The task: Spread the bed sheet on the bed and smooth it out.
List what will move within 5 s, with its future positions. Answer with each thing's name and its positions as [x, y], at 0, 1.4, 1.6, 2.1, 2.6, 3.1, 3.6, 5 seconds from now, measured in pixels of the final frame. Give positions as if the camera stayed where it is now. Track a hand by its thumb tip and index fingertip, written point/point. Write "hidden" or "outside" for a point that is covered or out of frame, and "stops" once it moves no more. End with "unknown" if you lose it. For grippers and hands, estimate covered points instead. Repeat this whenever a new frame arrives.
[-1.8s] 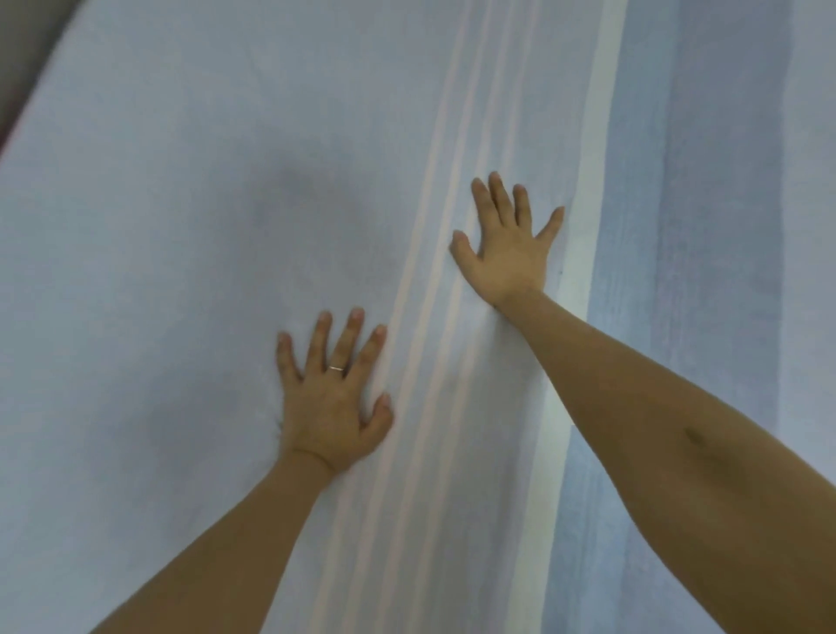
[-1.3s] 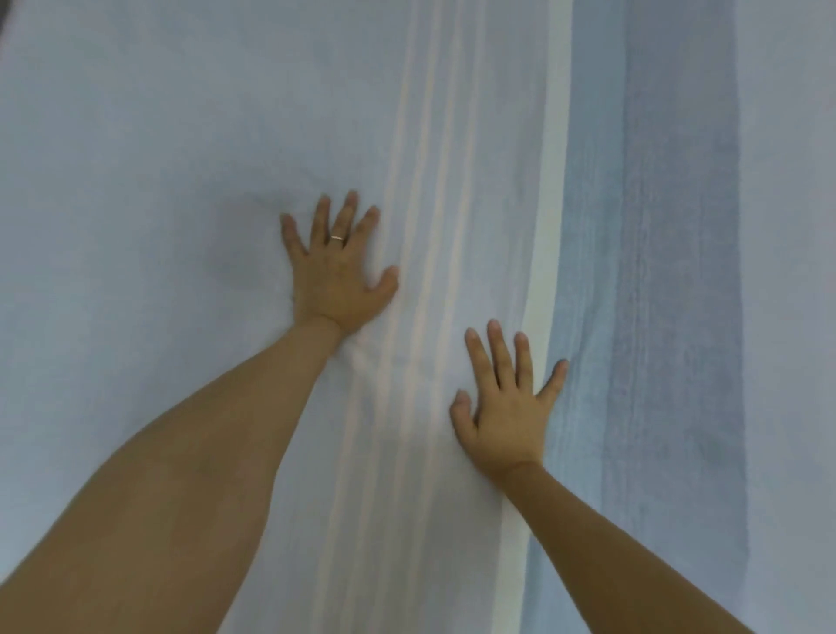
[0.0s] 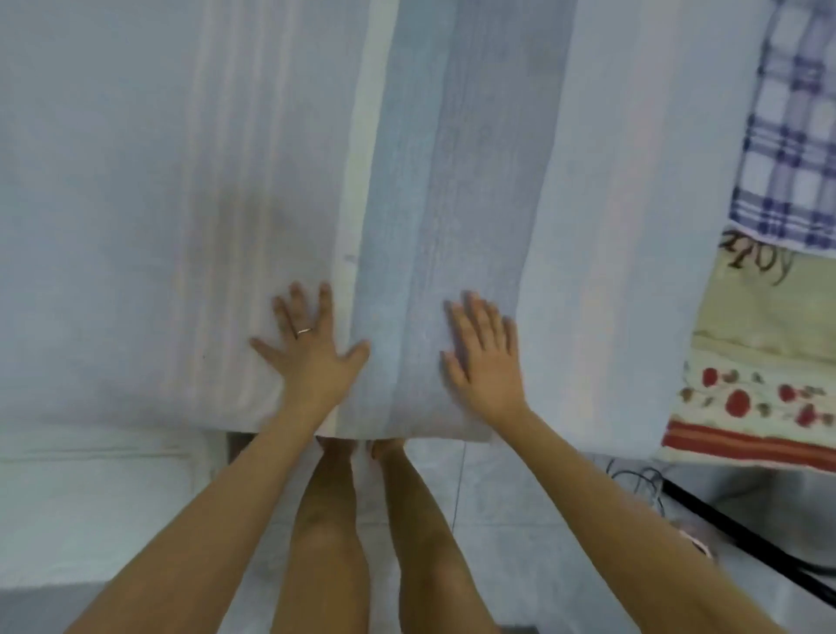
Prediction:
pale blue striped bed sheet: [366, 203] [206, 140] outside hidden hidden hidden outside [27, 186]
left hand: [370, 336]/[319, 282] [481, 436]/[473, 443] [272, 490]/[253, 563] unknown
right hand: [450, 351]/[454, 306] [385, 497]/[400, 433] outside/[215, 551] outside unknown

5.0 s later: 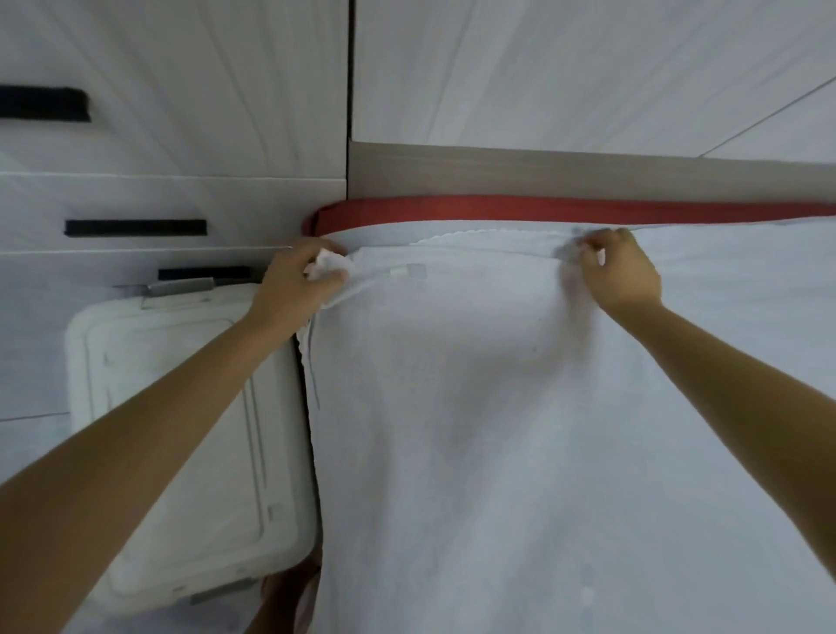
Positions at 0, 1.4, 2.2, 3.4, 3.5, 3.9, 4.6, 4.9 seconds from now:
pale blue striped bed sheet: [549, 425] [563, 450] [565, 420] [507, 416] [502, 412] [450, 424] [452, 448] [531, 452]
left hand: [346, 269]/[343, 262] [295, 243]/[300, 249] [279, 239]/[280, 239] [317, 306]/[337, 314] [312, 317]/[319, 317] [247, 310]/[236, 296] [262, 276]/[263, 276] [245, 274]/[258, 275]
right hand: [586, 247]/[585, 242] [639, 300]/[634, 302] [623, 231]/[613, 239] [414, 246]/[421, 220] [386, 243]/[391, 219] [304, 240]/[304, 237] [297, 269]/[292, 249] [515, 285]/[520, 269]

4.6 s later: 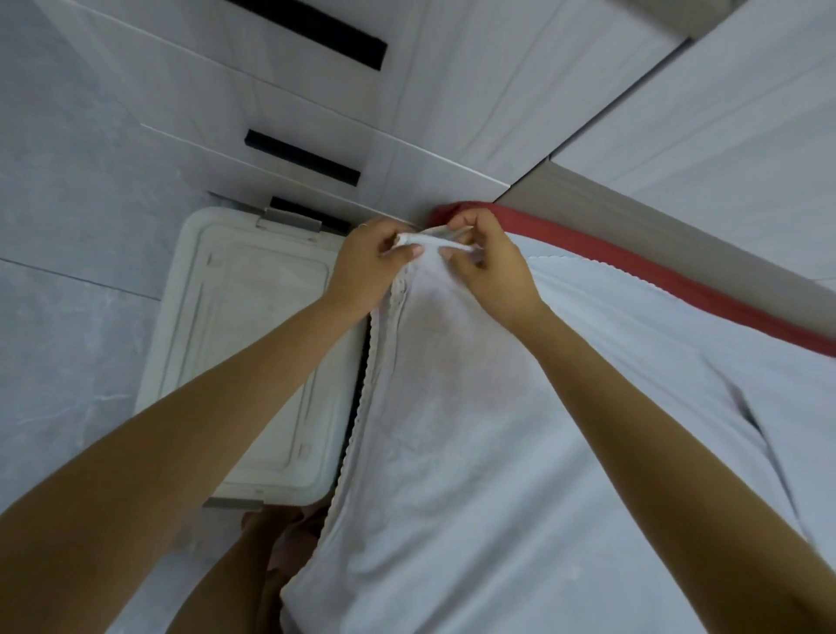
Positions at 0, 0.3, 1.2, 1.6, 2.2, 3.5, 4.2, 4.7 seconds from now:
pale blue striped bed sheet: [536, 451] [594, 480] [591, 455] [571, 426] [559, 416] [514, 421] [529, 489] [540, 498]
left hand: [417, 244]/[415, 243] [412, 237]/[416, 242] [362, 239]/[360, 242] [397, 246]/[393, 244] [410, 259]/[413, 263] [384, 271]/[387, 251] [403, 312]/[394, 301] [389, 284]/[374, 284]
right hand: [450, 248]/[452, 231] [611, 332]/[615, 319] [655, 280]/[653, 282] [667, 281]/[667, 285] [621, 267]/[642, 285] [401, 269]/[399, 254] [416, 281]/[405, 286] [423, 262]/[412, 258]

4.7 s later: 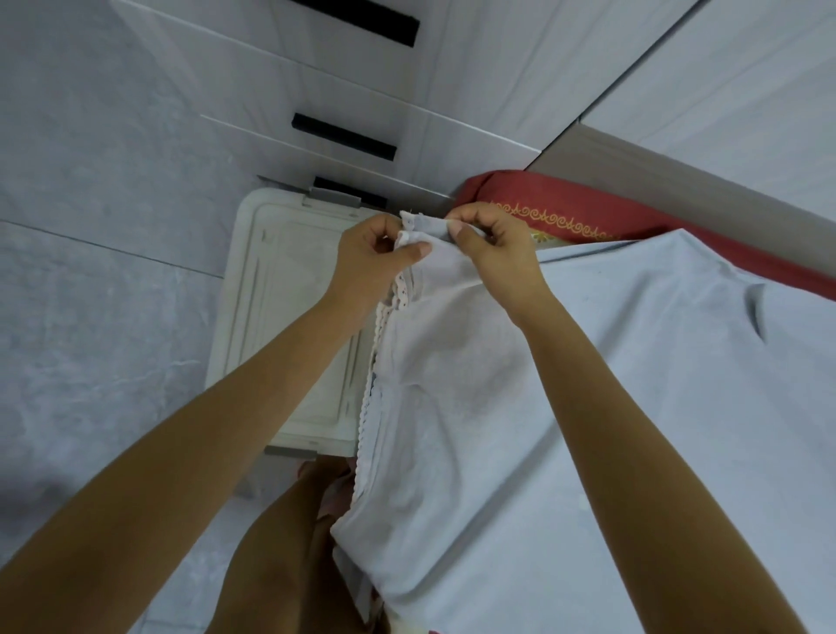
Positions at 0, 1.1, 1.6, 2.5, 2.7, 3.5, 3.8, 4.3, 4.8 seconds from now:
pale blue striped bed sheet: [562, 438] [579, 415] [570, 410] [601, 407] [605, 427] [571, 540] [570, 553] [571, 555] [582, 566]
left hand: [424, 248]/[410, 248] [397, 200]/[386, 198] [393, 182]/[387, 177] [407, 388]/[416, 408] [390, 462]/[381, 473] [354, 556]/[352, 549] [329, 566]/[328, 549] [297, 587]/[291, 587] [296, 579]/[283, 594]
right hand: [454, 226]/[444, 223] [397, 445]/[385, 405] [340, 469]/[334, 454] [447, 477]/[472, 431] [451, 549]/[471, 501] [465, 628]/[483, 592] [488, 610]/[526, 609] [506, 604]/[540, 631] outside

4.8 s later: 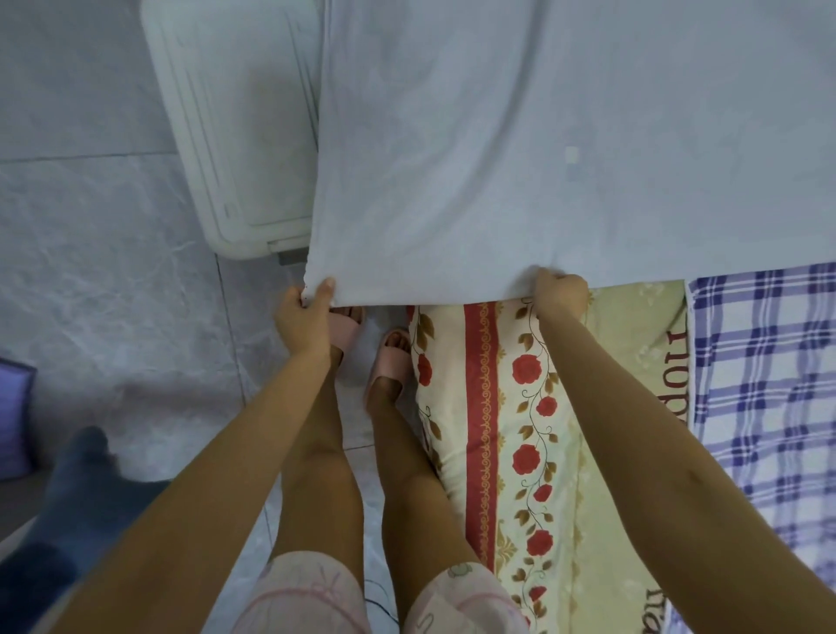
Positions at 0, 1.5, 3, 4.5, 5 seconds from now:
pale blue striped bed sheet: [568, 150] [572, 142] [551, 16] outside outside
left hand: [329, 276]/[323, 291] [322, 292]/[349, 263] outside outside outside
right hand: [548, 276]/[541, 292] [484, 274]/[492, 282] [363, 153]/[343, 80] outside outside

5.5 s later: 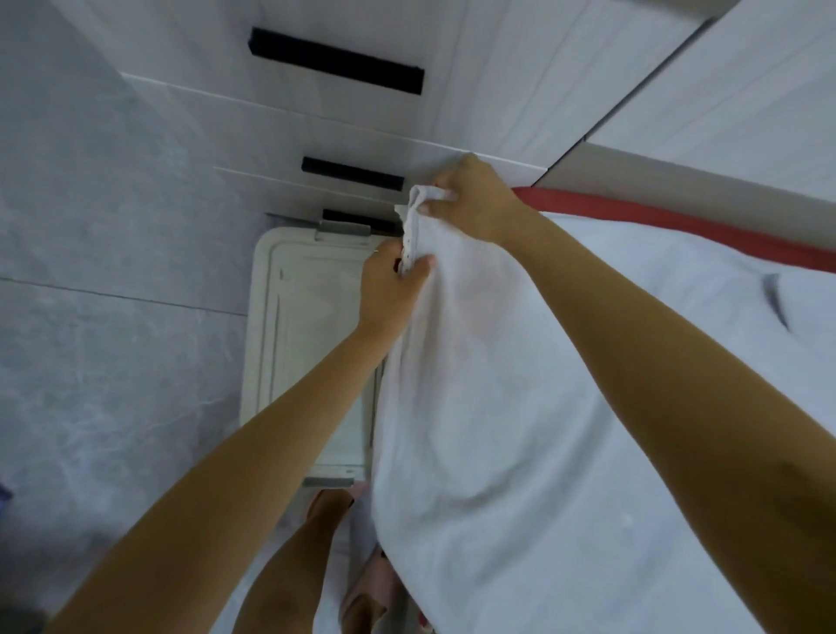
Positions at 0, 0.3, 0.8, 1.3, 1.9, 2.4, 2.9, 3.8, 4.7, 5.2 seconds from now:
pale blue striped bed sheet: [575, 425] [557, 415] [559, 409] [567, 426] [607, 425] [622, 468] [640, 507] [715, 450] outside outside
left hand: [429, 261]/[414, 270] [417, 248]/[410, 265] [402, 236]/[402, 238] [427, 406]/[401, 389] [405, 540]/[385, 487] [364, 509]/[363, 504] [372, 560]/[356, 544] [624, 463]/[654, 382] [791, 487]/[796, 363] [793, 493]/[799, 365]
right hand: [423, 202]/[442, 212] [411, 197]/[410, 207] [407, 187]/[411, 179] [427, 179]/[414, 179] [426, 426]/[420, 385] [610, 567]/[652, 550] [601, 585]/[634, 549] [774, 458]/[816, 446] [827, 439]/outside outside

